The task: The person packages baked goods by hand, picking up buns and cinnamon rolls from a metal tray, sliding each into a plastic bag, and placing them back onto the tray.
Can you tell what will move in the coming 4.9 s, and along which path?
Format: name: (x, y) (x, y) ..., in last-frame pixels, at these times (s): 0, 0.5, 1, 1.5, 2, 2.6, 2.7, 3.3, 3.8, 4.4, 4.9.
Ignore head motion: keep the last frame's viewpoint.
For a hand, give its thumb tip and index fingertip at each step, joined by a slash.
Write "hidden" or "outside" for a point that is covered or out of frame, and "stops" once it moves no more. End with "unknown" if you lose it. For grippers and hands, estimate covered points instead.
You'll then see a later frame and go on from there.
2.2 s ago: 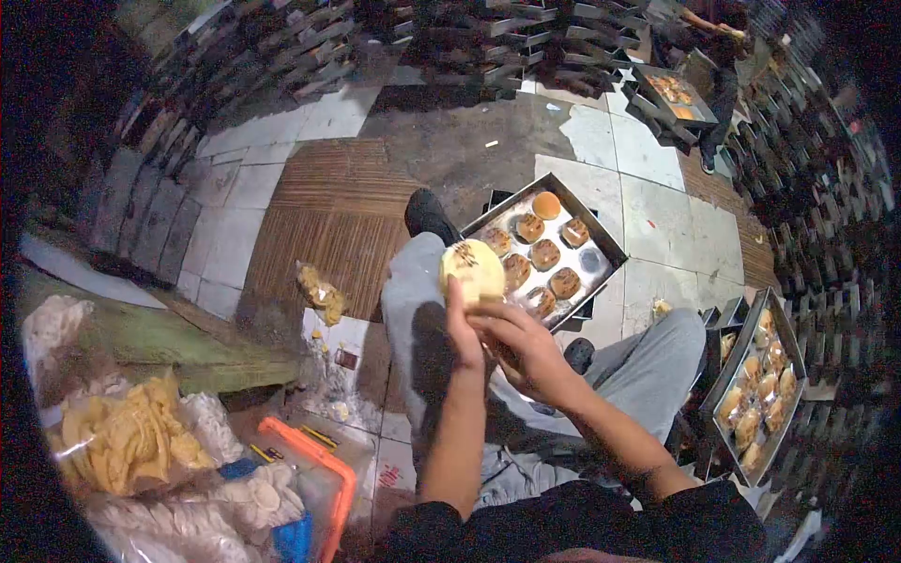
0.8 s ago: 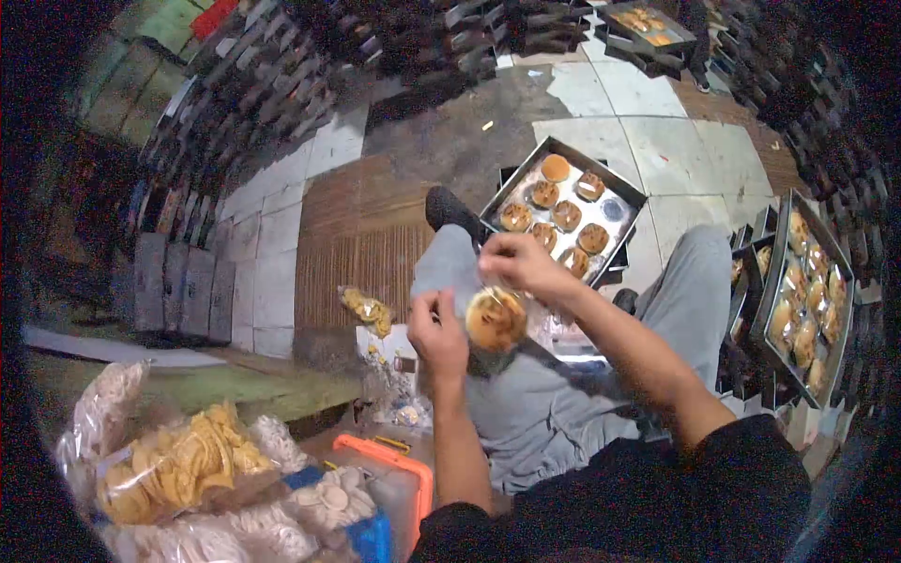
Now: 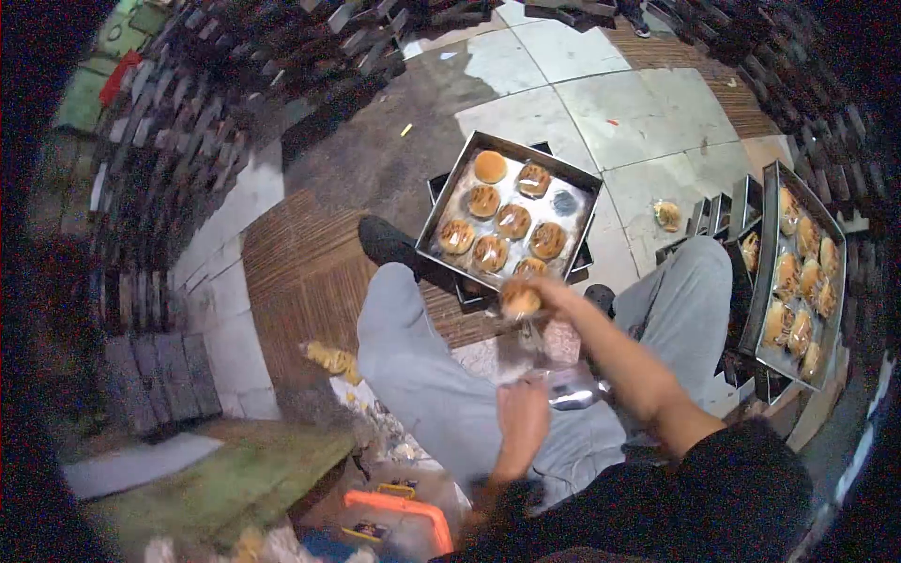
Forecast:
bun in clear plastic bag: (520, 300) (566, 202) stops
round golden bun: (490, 166) (490, 166) (490, 166) (490, 166) (489, 173) (449, 393) (422, 429) (426, 337) (446, 414) (451, 416) (423, 411)
clear printed plastic bag: hidden (543, 379) (526, 368) (378, 317) (379, 301) (380, 336) (373, 345) (438, 316) (446, 399) (458, 398) (425, 406)
left hand: (541, 394)/(535, 382) (550, 399)/(536, 377) (546, 368)/(551, 338) (368, 313)/(370, 309) (357, 317)/(373, 304) (353, 376)/(369, 342) (341, 396)/(353, 359) (399, 366)/(419, 323) (418, 429)/(446, 404) (407, 437)/(403, 440) (412, 443)/(416, 446)
right hand: (520, 275)/(513, 286) (564, 391)/(555, 383) (558, 406)/(540, 351) (457, 313)/(443, 298) (484, 177)/(493, 160) (472, 418)/(441, 385) (472, 448)/(428, 439) (460, 426)/(450, 409) (471, 430)/(463, 422) (456, 402)/(459, 392) (438, 387)/(449, 400)

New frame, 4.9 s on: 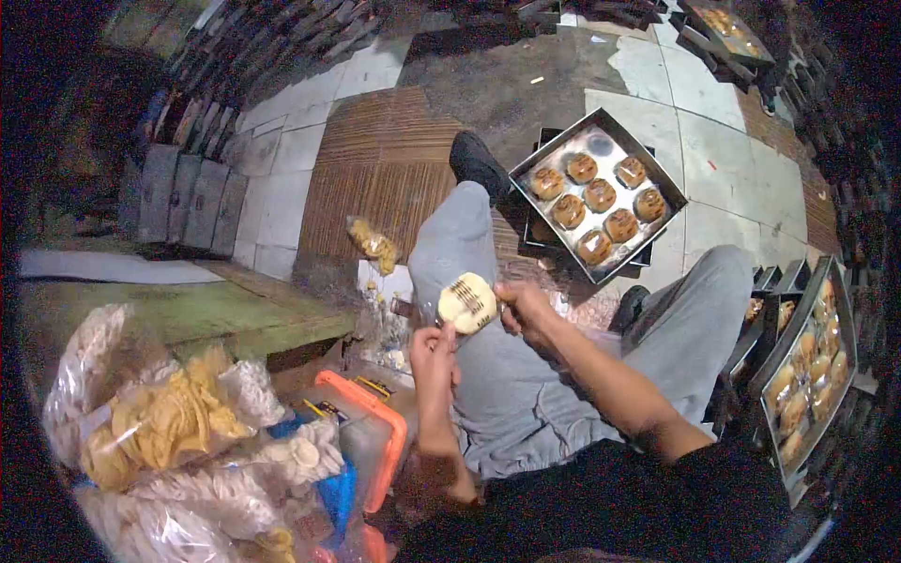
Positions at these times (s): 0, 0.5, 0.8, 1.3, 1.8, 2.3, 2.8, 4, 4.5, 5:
bun in clear plastic bag: (649, 205) (649, 205) (650, 216) (699, 168) (881, 354) (842, 408) stops
round golden bun: (467, 303) (585, 176) (601, 148) (639, 86) (878, 203) (848, 293) (855, 307) stops
square metal baking tray: (598, 194) (598, 194) (597, 204) (630, 149) (851, 320) (822, 369) stops
clear printed plastic bag: (467, 303) (585, 176) (601, 147) (640, 86) hidden (852, 301) (861, 318) hidden hidden hidden
round golden bun: hidden hidden hidden hidden (597, 235) (597, 235) (597, 235) (597, 235) (595, 240) (540, 261)
clear printed plastic bag: hidden hidden hidden hidden hidden hidden (560, 327) (442, 185) (475, 204) (511, 206)
left hand: (445, 327)/(445, 333) (555, 233)/(550, 214) (585, 261)/(576, 248) (613, 340)/(590, 343) (600, 351)/(595, 330) (581, 358)/(580, 352) (571, 368)/(571, 347) (434, 157)/(448, 154) (463, 165)/(481, 167) (491, 190)/(511, 183)
right hand: (494, 285)/(497, 304) (606, 173)/(600, 188) (604, 270)/(606, 275) (636, 262)/(639, 265) (808, 460)/(803, 460) (779, 470)/(778, 469) (584, 371)/(585, 360) (564, 247)/(571, 233) (585, 237)/(598, 233) (553, 295)/(559, 250)

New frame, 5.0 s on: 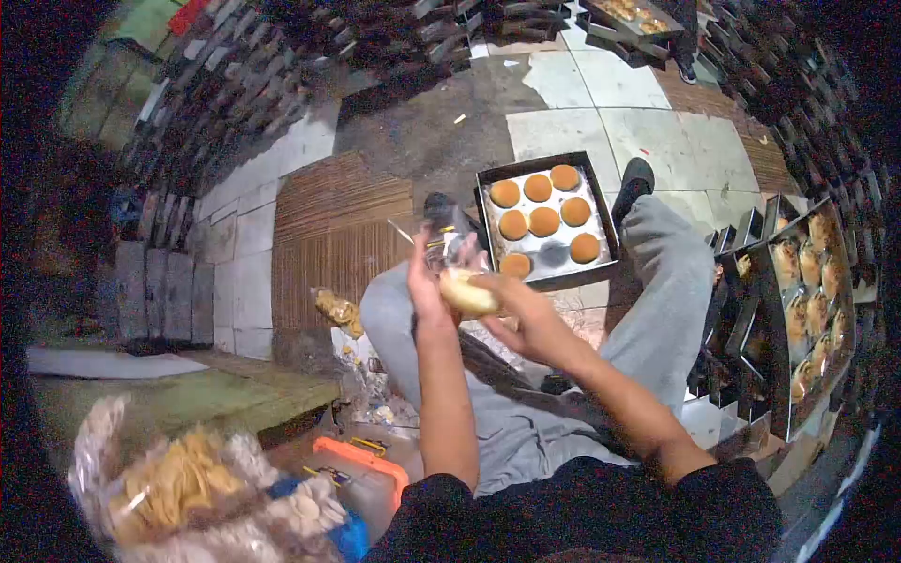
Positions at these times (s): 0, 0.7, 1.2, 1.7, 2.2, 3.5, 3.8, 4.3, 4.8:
round golden bun: (469, 293) (453, 256) (453, 303) (451, 308) (434, 299) (550, 254) stops
clear printed plastic bag: (448, 248) (449, 251) (458, 296) (458, 303) (438, 298) (550, 254) stops
clear printed plastic bag: hidden hidden hidden hidden hidden (537, 335) (575, 316) (473, 200) (453, 181)
left hand: (414, 240)/(434, 228) (421, 264)/(461, 237) (410, 315)/(450, 292) (395, 323)/(393, 320) (387, 306)/(380, 317) (543, 365)/(532, 352) (547, 318)/(556, 294) (447, 222)/(454, 221) (428, 206)/(430, 210)
right hand: (488, 320)/(481, 278) (533, 397)/(538, 394) (478, 322)/(474, 314) (462, 309)/(451, 297) (457, 266)/(460, 272) (553, 369)/(550, 359) (562, 345)/(556, 311) (485, 276)/(487, 232) (586, 235)/(594, 244)

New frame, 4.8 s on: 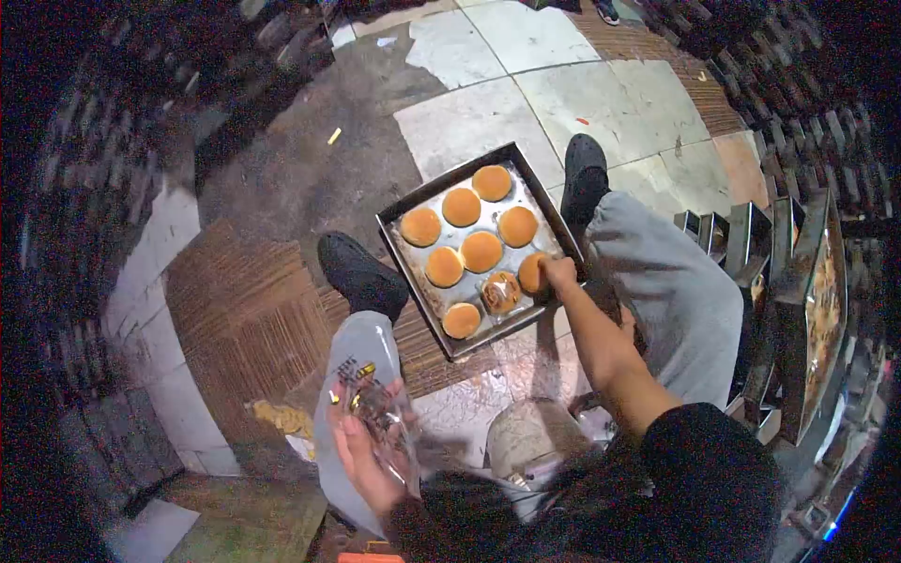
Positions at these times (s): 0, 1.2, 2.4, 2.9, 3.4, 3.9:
round golden bun: (535, 273) (457, 437) (486, 533) (414, 511) (463, 361) (551, 272)
clear printed plastic bag: (369, 398) (463, 432) (480, 518) (413, 501) (462, 360) (551, 272)
left hand: (343, 418)/(342, 383) (415, 492)/(445, 441) outside outside (538, 463)/(530, 462) (557, 484)/(550, 476)
right hand: (539, 258)/(550, 262) (515, 547)/(506, 528) (532, 557)/(526, 552) (449, 496)/(457, 496) (476, 371)/(470, 343) (434, 427)/(427, 415)

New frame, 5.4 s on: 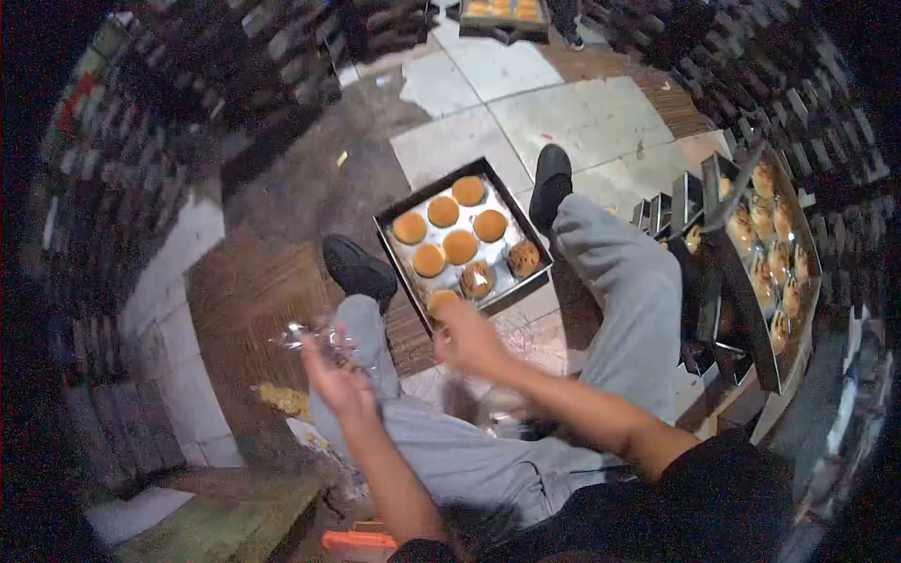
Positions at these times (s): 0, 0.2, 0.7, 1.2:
round golden bun: (490, 225) (490, 225) (486, 224) (472, 274)
clear printed plastic bag: (321, 346) (322, 335) (349, 322) (347, 333)
left hand: (304, 339)/(319, 324) (299, 330)/(308, 318) (326, 314)/(349, 311) (327, 326)/(337, 310)
right hand: (444, 334)/(440, 318) (499, 265)/(510, 241) (484, 214)/(503, 203) (502, 274)/(477, 260)

